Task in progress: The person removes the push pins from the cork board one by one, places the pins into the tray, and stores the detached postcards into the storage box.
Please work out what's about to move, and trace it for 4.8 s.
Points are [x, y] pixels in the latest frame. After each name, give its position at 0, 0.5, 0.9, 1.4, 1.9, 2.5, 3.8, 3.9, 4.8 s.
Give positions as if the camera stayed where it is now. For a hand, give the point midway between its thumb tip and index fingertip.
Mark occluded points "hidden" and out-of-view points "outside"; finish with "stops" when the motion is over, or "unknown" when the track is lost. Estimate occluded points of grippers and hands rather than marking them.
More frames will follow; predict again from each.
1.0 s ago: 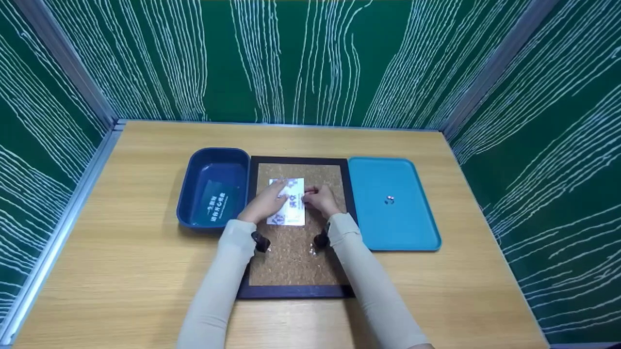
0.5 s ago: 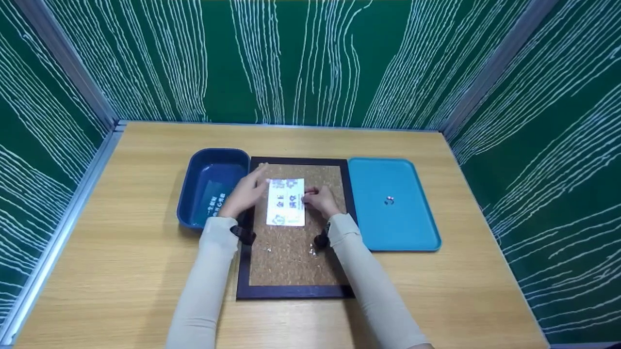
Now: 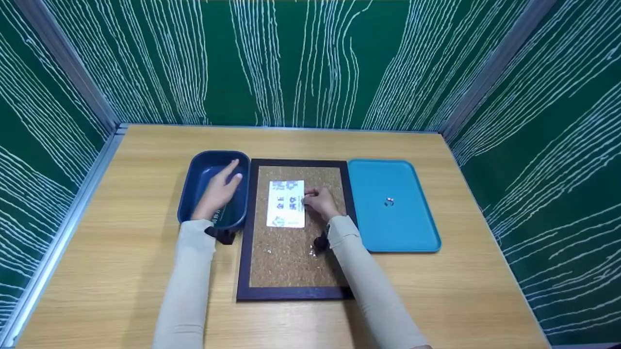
white postcard with blue floral print: [286, 204] [286, 204] [286, 204] [286, 204] [286, 204] [286, 203] [281, 195] [280, 194] [264, 183]
left hand: [251, 165] [222, 167] [204, 171] [196, 175] [196, 181] stops
right hand: [315, 196] [315, 196] [316, 196] [316, 195] [316, 195] [315, 195] [312, 186] [311, 185] [296, 176]

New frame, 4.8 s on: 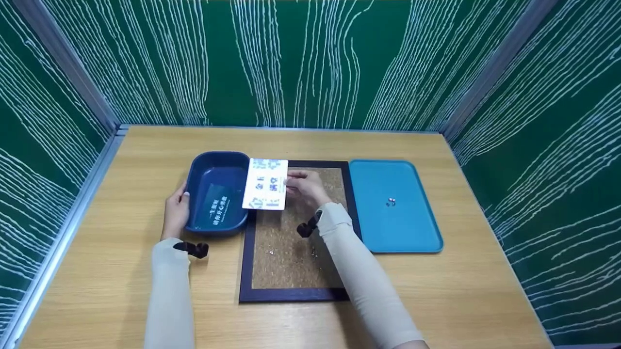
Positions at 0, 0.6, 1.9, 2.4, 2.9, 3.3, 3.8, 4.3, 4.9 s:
white postcard with blue floral print: [266, 184] [251, 185] [222, 191] [219, 195] [218, 200] stops
right hand: [298, 176] [283, 177] [254, 181] [248, 185] [246, 188] [246, 190] [246, 190] [246, 192] [250, 198]

